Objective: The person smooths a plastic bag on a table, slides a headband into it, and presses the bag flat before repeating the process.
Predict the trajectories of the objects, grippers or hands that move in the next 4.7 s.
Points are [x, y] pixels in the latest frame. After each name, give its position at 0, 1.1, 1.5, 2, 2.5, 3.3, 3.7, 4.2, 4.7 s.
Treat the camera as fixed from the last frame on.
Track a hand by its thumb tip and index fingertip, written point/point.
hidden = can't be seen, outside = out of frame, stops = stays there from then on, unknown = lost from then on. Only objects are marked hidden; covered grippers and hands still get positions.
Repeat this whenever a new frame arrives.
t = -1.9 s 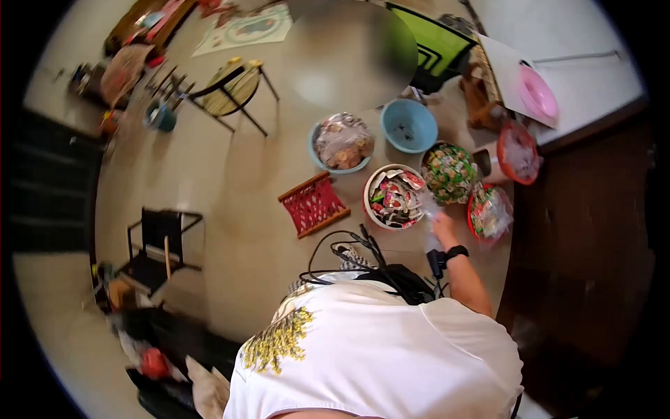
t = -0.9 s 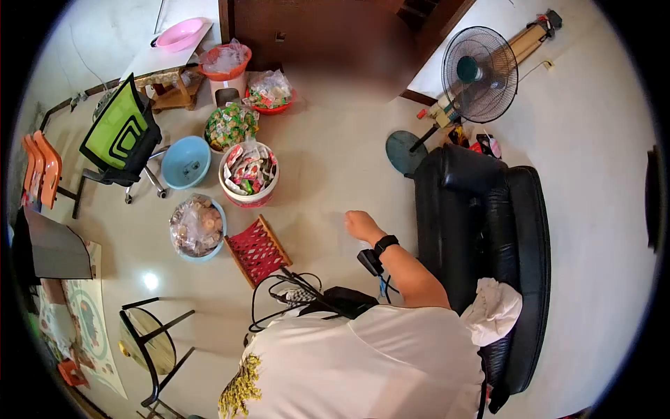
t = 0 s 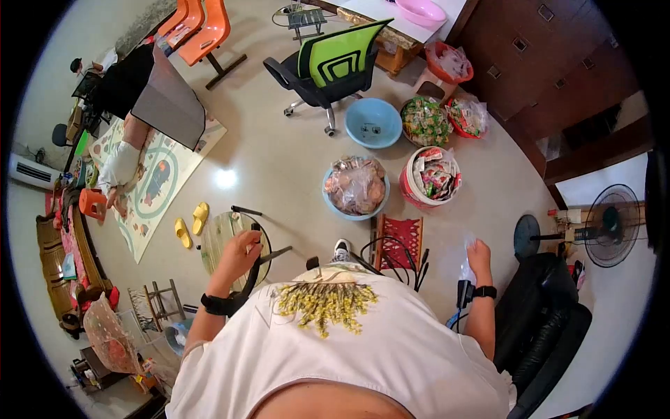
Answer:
clear zip bag: [468, 262] [309, 48] [266, 10] [267, 1] outside outside outside outside [372, 16]
green and black office chair: [330, 68] [330, 68] [330, 68] [335, 66] [320, 58] [320, 64] [322, 62] [353, 56] [334, 65]
left hand: [258, 247]/[259, 237] [286, 27]/[295, 0] [269, 12]/[274, 10] outside outside outside outside outside [366, 12]/[368, 12]
right hand: [469, 247]/[472, 248] [297, 22]/[301, 22] [274, 6]/[277, 7] [345, 53]/[358, 62] [311, 42]/[315, 48] [296, 45]/[295, 54] [294, 43]/[291, 47] [367, 37]/[384, 37] [379, 69]/[383, 74]

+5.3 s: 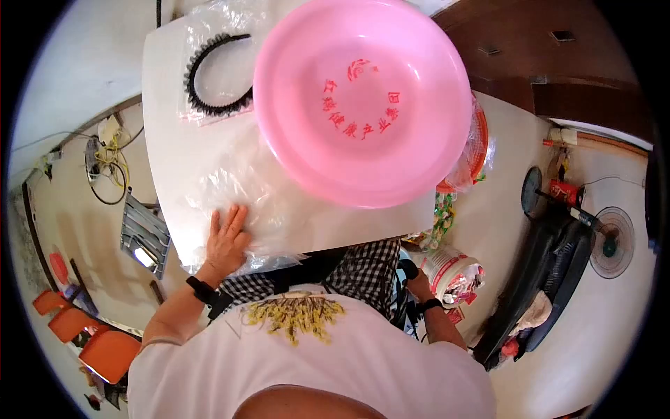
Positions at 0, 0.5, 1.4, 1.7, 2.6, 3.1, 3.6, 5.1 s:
clear zip bag: [253, 228] [256, 255] [260, 253] [263, 262] [274, 198] [285, 210] [311, 200] [316, 202]
pink plastic basin: [362, 100] [362, 100] [364, 60] [369, 56] stops
left hand: [242, 243]/[243, 240] [243, 252]/[241, 248] [238, 251]/[236, 246] [229, 260]/[223, 260] [194, 239]/[185, 237] [285, 234]/[290, 218] [316, 240]/[310, 216] [321, 219]/[321, 189]
right hand: [402, 281]/[411, 271] [395, 285]/[402, 271] [353, 167]/[344, 159] [286, 287]/[278, 265] [323, 195]/[318, 186] [337, 206]/[351, 186] [322, 218]/[326, 185] [530, 226]/[523, 220]

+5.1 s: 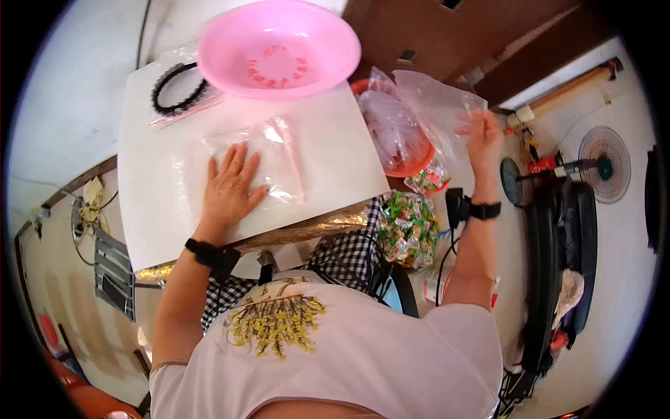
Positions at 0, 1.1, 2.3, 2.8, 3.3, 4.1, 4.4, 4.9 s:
clear zip bag: [440, 110] [258, 162] [250, 167] [247, 173] [247, 173] [247, 173] hidden hidden
clear zip bag: hidden hidden hidden [390, 114] [382, 110] [297, 130] [248, 167] [231, 172]
left hand: [260, 188]/[254, 153] [213, 173]/[194, 153] [257, 187]/[247, 150] [262, 189]/[249, 149] [262, 185]/[248, 149] [240, 167]/[227, 130] [207, 157]/[204, 153] [185, 177]/[151, 153]
right hand: [475, 113]/[468, 116] [291, 131]/[285, 142] [274, 134]/[282, 129] [403, 116]/[404, 111] [390, 105]/[388, 102] [322, 121]/[324, 112] [273, 135]/[271, 125] [275, 133]/[271, 112]

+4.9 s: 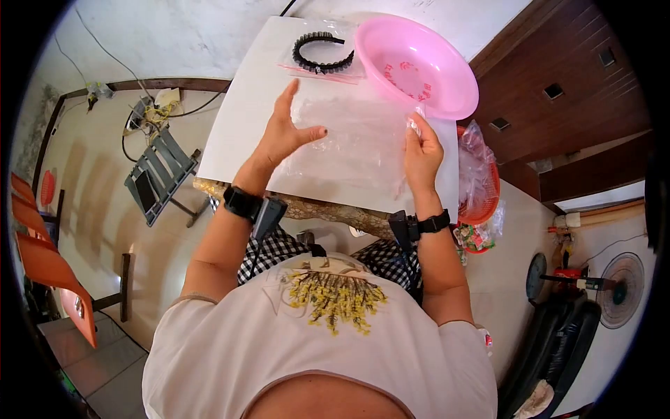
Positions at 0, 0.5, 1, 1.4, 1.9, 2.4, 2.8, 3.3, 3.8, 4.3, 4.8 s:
clear zip bag: hidden hidden hidden hidden [462, 188] [505, 195] [484, 169] [368, 138] [346, 147] stops
left hand: [321, 122]/[299, 85] [310, 99]/[307, 101] [360, 166]/[368, 135] [361, 170]/[369, 136] [363, 169]/[371, 135] [365, 169]/[370, 136] [383, 164]/[390, 112] [323, 93]/[329, 94] [360, 156]/[366, 143] [361, 169]/[371, 139] [364, 169]/[373, 139]
right hand: [408, 130]/[412, 113] [398, 133]/[404, 114] [379, 148]/[391, 126] [479, 165]/[480, 164] [469, 196]/[471, 196] [529, 204]/[522, 206] [522, 175]/[513, 172] [432, 140]/[424, 151] [398, 142]/[400, 143] [486, 182]/[487, 181] [467, 190]/[469, 190]

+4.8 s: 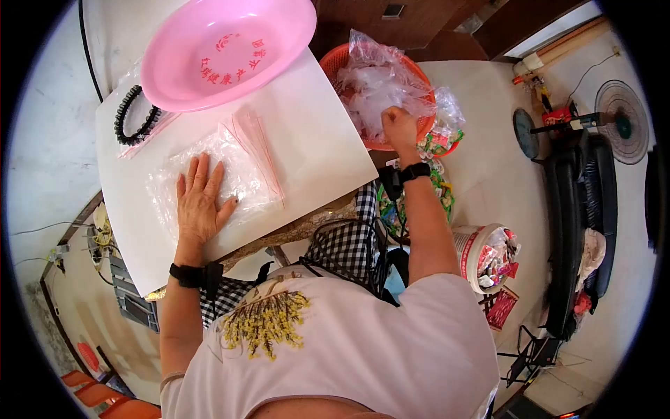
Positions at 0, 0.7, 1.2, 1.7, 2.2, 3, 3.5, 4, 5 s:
clear zip bag: [379, 103] [317, 113] [244, 130] [230, 144] [222, 150] [219, 161] [226, 171] stops
left hand: [231, 200]/[219, 164] [201, 192]/[176, 156] [185, 174]/[176, 166] [179, 182]/[174, 184] [141, 173]/[143, 178] [126, 172]/[126, 171] [225, 200]/[202, 162] [228, 197]/[205, 159] [222, 197]/[203, 159]
right hand: [382, 114]/[386, 112] [361, 91]/[343, 87] [202, 148]/[220, 115] [212, 141]/[213, 145] [239, 139]/[251, 147] [231, 148]/[247, 153] [226, 192]/[209, 156] [326, 114]/[326, 110] [441, 71]/[434, 75]

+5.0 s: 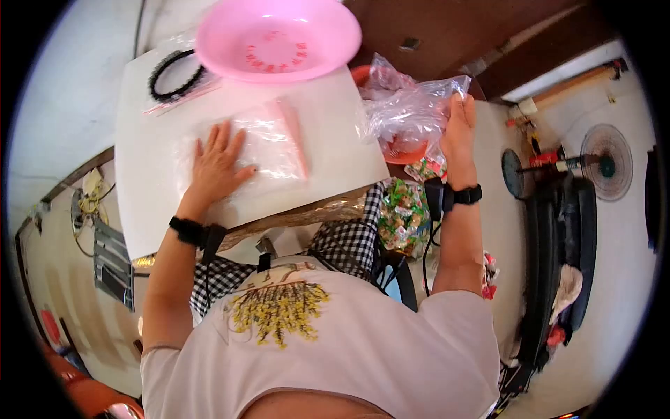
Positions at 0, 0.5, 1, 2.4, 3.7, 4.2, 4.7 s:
clear zip bag: [414, 113] [284, 129] [265, 142] [232, 149] [228, 158] stops
black toothed headband: [176, 75] [176, 75] [176, 75] [176, 75] [129, 117] [126, 182] [130, 186]
left hand: [248, 170]/[239, 130] [220, 133]/[220, 133] [201, 142]/[205, 136] [238, 178]/[229, 139] [132, 147]/[135, 142] [136, 212]/[136, 205] [144, 212]/[141, 209]
right hand: [456, 95]/[450, 98] [330, 88]/[330, 93] [322, 103]/[322, 115] [254, 170]/[251, 132] [257, 170]/[254, 137] [259, 134]/[249, 110] [248, 135]/[252, 115]

